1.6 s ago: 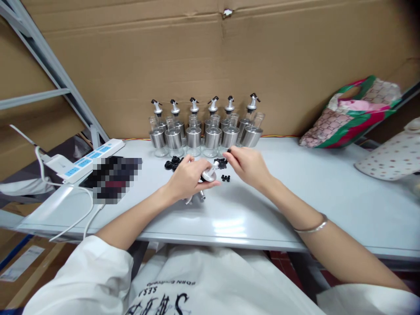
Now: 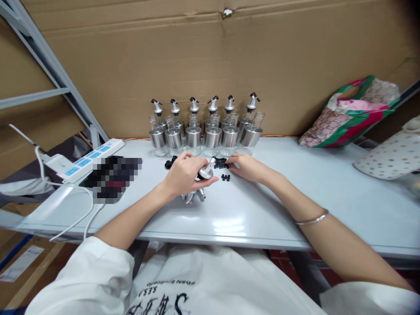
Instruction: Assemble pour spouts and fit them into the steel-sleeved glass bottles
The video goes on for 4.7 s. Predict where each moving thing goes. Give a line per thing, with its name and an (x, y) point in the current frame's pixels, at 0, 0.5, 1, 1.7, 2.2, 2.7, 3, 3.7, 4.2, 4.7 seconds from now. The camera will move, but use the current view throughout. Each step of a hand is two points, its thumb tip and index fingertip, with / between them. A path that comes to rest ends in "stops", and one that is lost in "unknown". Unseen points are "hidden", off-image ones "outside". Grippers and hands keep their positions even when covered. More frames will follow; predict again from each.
silver pour spout: (207, 171) (209, 170) (210, 171) (210, 171) (204, 157) (205, 158) stops
small black spout cap: hidden hidden (217, 161) (217, 162) (221, 161) (227, 168) (226, 172) (224, 177) (223, 180) (225, 180)
left hand: (218, 179)/(204, 172) (218, 185)/(206, 173) (218, 182)/(208, 169) (218, 181)/(211, 169) (210, 163)/(206, 150) (210, 165)/(206, 151) (210, 166)/(207, 151) (212, 167)/(207, 153) (213, 169)/(206, 155) (214, 169)/(206, 158)
right hand: (231, 167)/(224, 165) (221, 163)/(213, 159) (221, 163)/(219, 171) (222, 159)/(230, 173) (223, 161)/(219, 162) (231, 168)/(226, 170) (235, 172)/(224, 175) (230, 183)/(219, 180) (230, 184)/(220, 181) (231, 185)/(219, 185)

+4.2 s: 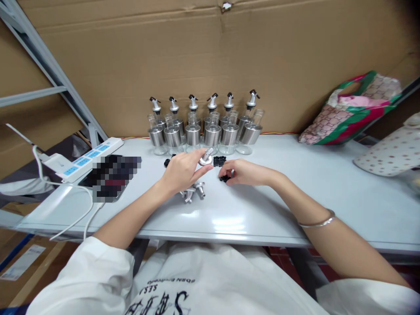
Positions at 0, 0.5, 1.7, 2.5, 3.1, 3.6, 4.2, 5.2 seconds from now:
silver pour spout: (206, 158) (206, 159) (206, 159) (207, 160) (207, 161) (210, 162) (210, 164) (216, 163)
left hand: (212, 167)/(206, 153) (213, 167)/(205, 157) (213, 166)/(205, 157) (213, 168)/(206, 154) (213, 169)/(207, 155) (213, 173)/(208, 157) (214, 173)/(200, 170) (211, 168)/(205, 162)
right hand: (229, 182)/(220, 179) (231, 183)/(218, 183) (236, 181)/(224, 177) (225, 186)/(221, 180) (226, 182)/(222, 182) (220, 164)/(225, 169) (217, 165)/(214, 165) (216, 159)/(228, 168)

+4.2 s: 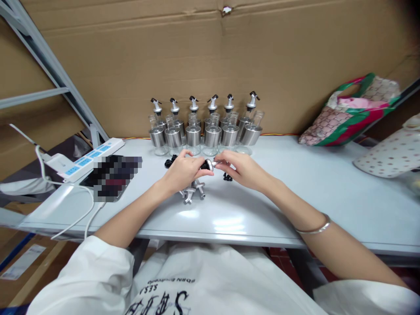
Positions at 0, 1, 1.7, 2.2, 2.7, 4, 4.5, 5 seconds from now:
silver pour spout: (210, 164) (216, 164) (228, 142) (230, 138) (229, 139) (198, 181) (196, 181) hidden
black rubber stopper: (204, 164) (209, 163) (180, 146) (174, 158) (176, 160) (176, 159) (176, 159) hidden
left hand: (214, 173)/(200, 171) (211, 169)/(205, 162) (174, 147)/(179, 144) (169, 159)/(175, 159) (177, 162)/(179, 158) (174, 159)/(174, 160) (175, 161)/(175, 161) (203, 186)/(204, 166)
right hand: (217, 165)/(214, 166) (216, 159)/(228, 169) (232, 137)/(234, 152) (233, 136)/(234, 151) (229, 138)/(229, 154) (207, 192)/(204, 185) (206, 197)/(199, 191) (206, 194)/(206, 188)

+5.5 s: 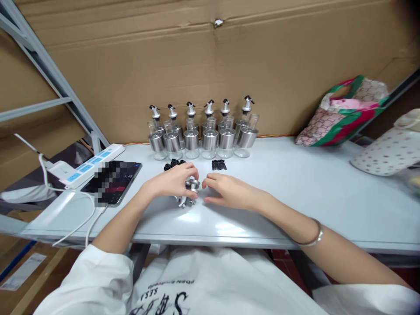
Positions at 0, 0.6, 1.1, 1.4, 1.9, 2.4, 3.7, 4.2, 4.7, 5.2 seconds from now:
silver pour spout: (247, 105) (247, 105) (247, 105) (247, 105) (284, 92) (247, 116) (211, 168) (213, 163) (230, 155) (303, 96)
steel-sleeved glass bottle: (240, 131) (240, 131) (240, 131) (240, 131) (262, 119) (234, 169) (211, 195) (215, 197) (216, 197) (259, 140)
black spout lever: (251, 100) (251, 100) (251, 100) (251, 100) (289, 88) (254, 106) (215, 157) (213, 151) (242, 140) (327, 82)
left hand: (197, 198)/(196, 183) (201, 180)/(194, 175) (198, 172)/(195, 173) (198, 171)/(196, 174) (197, 169)/(195, 172) (220, 182)/(213, 151) (221, 207)/(222, 197) (225, 216)/(219, 203) (229, 218)/(231, 185) (219, 186)/(217, 166)
right hand: (207, 199)/(204, 191) (204, 196)/(205, 193) (214, 167)/(209, 162) (262, 107)/(259, 109) (283, 90)/(275, 92) (240, 138)/(259, 141) (207, 175)/(206, 174) (215, 167)/(210, 171) (215, 189)/(219, 155) (269, 111)/(299, 96)

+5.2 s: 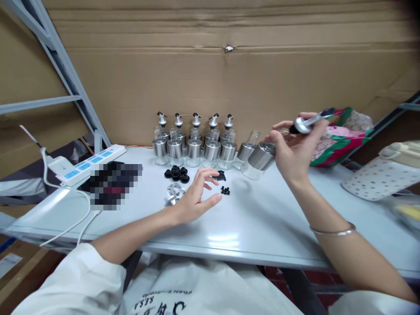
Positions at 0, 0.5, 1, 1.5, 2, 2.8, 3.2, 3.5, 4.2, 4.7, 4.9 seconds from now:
silver pour spout: (304, 124) (268, 128) (268, 133) (211, 179) (210, 185) (209, 195) (213, 211) (201, 182) stops
steel-sleeved glass bottle: (262, 157) (247, 152) stops
black spout lever: (325, 115) (275, 122) (276, 128) (249, 150) (217, 177) (216, 187) (230, 191) (228, 165) (227, 176) stops
small black spout cap: hidden hidden hidden hidden hidden hidden (218, 198) (206, 172) hidden hidden hidden
left hand: (221, 197)/(220, 177) (222, 205)/(226, 187) (206, 180)/(211, 171) (207, 175)/(206, 175) (212, 174)/(210, 180) (222, 210)/(202, 203) (224, 229)/(215, 222) (209, 186)/(200, 177) (210, 187)/(201, 181) (209, 187)/(202, 184) (208, 184)/(202, 183)
right hand: (271, 131)/(299, 121) (252, 131)/(264, 124) (259, 134)/(265, 125) (215, 184)/(211, 179) (212, 187)/(209, 171) (212, 201)/(211, 184) (239, 192)/(225, 193) (228, 165)/(227, 168) (234, 174)/(230, 177) (228, 176)/(224, 175) (229, 173)/(224, 172)

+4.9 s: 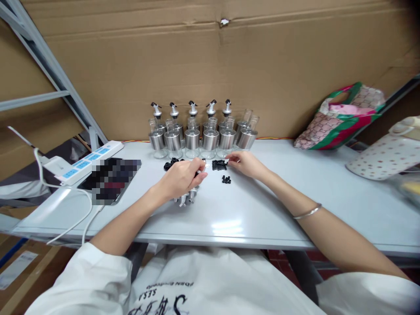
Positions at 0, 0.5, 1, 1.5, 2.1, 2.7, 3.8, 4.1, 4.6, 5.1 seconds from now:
silver pour spout: (199, 171) (207, 173) (209, 177) (206, 176) (205, 179) (207, 173) (207, 172) (202, 168) (204, 171) (205, 172)
small black spout cap: hidden hidden hidden (214, 173) hidden hidden hidden (224, 159) (222, 165) (225, 171)
left hand: (207, 174)/(201, 174) (207, 182)/(205, 179) (210, 188)/(206, 184) (209, 180)/(208, 174) (215, 188)/(206, 178) (211, 180)/(210, 171) (214, 181)/(210, 167) (208, 175)/(204, 163) (210, 178)/(205, 167) (211, 181)/(206, 169)
right hand: (230, 162)/(224, 161) (220, 168)/(207, 164) (219, 170)/(206, 170) (218, 170)/(216, 174) (212, 178)/(211, 178) (215, 175)/(220, 181) (221, 165)/(225, 179) (225, 160)/(224, 163) (222, 165)/(223, 168) (226, 172)/(226, 173)

